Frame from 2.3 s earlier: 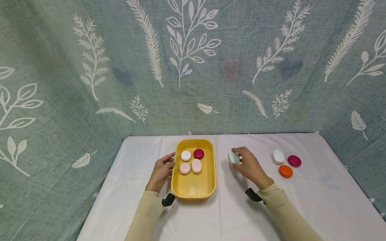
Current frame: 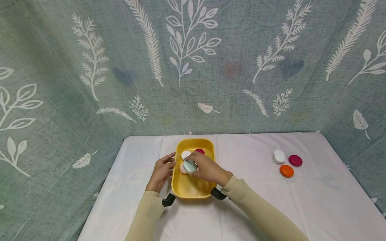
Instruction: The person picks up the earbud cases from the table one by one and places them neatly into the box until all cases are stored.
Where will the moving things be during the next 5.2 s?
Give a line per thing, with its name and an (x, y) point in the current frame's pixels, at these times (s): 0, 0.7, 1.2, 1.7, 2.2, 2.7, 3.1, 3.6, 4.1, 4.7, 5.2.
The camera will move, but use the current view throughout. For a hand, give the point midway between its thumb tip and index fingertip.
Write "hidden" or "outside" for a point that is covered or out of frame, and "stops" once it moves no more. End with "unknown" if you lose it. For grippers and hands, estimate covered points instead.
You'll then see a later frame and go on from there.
mint green earbud case: (190, 166) (185, 173) (186, 181) stops
right hand: (183, 168) (179, 176) (179, 177) (187, 171) (205, 160) (227, 158) (243, 159) (260, 161) (275, 165) (284, 166) (283, 170)

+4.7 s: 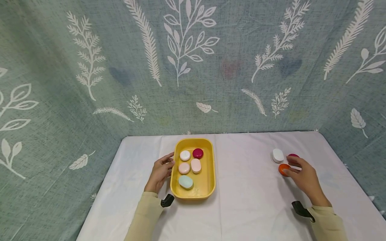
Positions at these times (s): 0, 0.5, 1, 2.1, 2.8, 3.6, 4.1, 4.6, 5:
orange earbud case: (285, 169) (285, 170) (285, 170) (253, 164) (230, 161) (208, 164) (200, 171) (198, 175) (199, 176)
right hand: (283, 165) (282, 169) (280, 172) (247, 166) (224, 164) (202, 167) (195, 173) (192, 178) (193, 179)

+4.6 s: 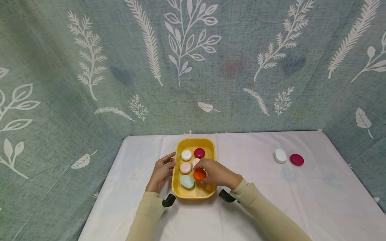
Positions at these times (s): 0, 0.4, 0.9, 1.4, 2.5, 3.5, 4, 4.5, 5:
white oblong earbud case: (280, 155) (280, 155) (280, 155) (280, 155) hidden (279, 155) (270, 154) (247, 153) (225, 157)
right hand: (193, 178) (195, 179) (195, 177) (212, 165) (271, 152) (275, 156) (264, 154) (241, 153) (217, 159)

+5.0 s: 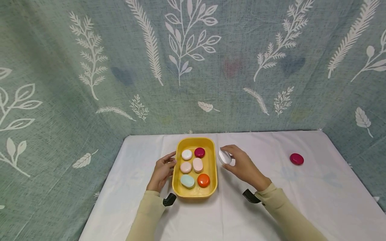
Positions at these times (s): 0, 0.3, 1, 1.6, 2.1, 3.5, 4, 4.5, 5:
white oblong earbud case: (225, 157) (215, 160) (198, 170) (191, 178) (186, 185) (188, 190) stops
right hand: (217, 158) (208, 162) (190, 174) (183, 182) (178, 190) (249, 159) (282, 158) (295, 160) (296, 160)

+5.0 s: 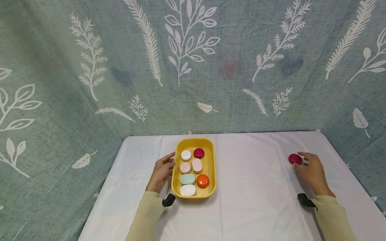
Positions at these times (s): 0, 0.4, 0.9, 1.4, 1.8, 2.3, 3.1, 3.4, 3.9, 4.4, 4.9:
magenta earbud case: (296, 159) (295, 159) (286, 160) (262, 157) (242, 156) (226, 158) (206, 169) (203, 176) (200, 183) (204, 189) (204, 190)
right hand: (294, 160) (291, 160) (281, 161) (256, 158) (237, 159) (219, 161) (199, 173) (196, 180) (194, 189) (196, 186) (210, 170)

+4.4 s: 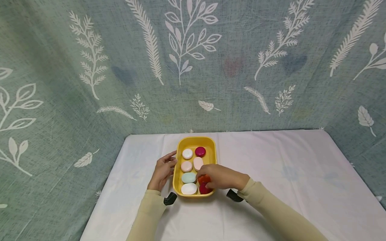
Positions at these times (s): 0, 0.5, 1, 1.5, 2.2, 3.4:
right hand: (197, 185) (211, 169) (234, 163) (249, 162) (263, 162) (272, 161)

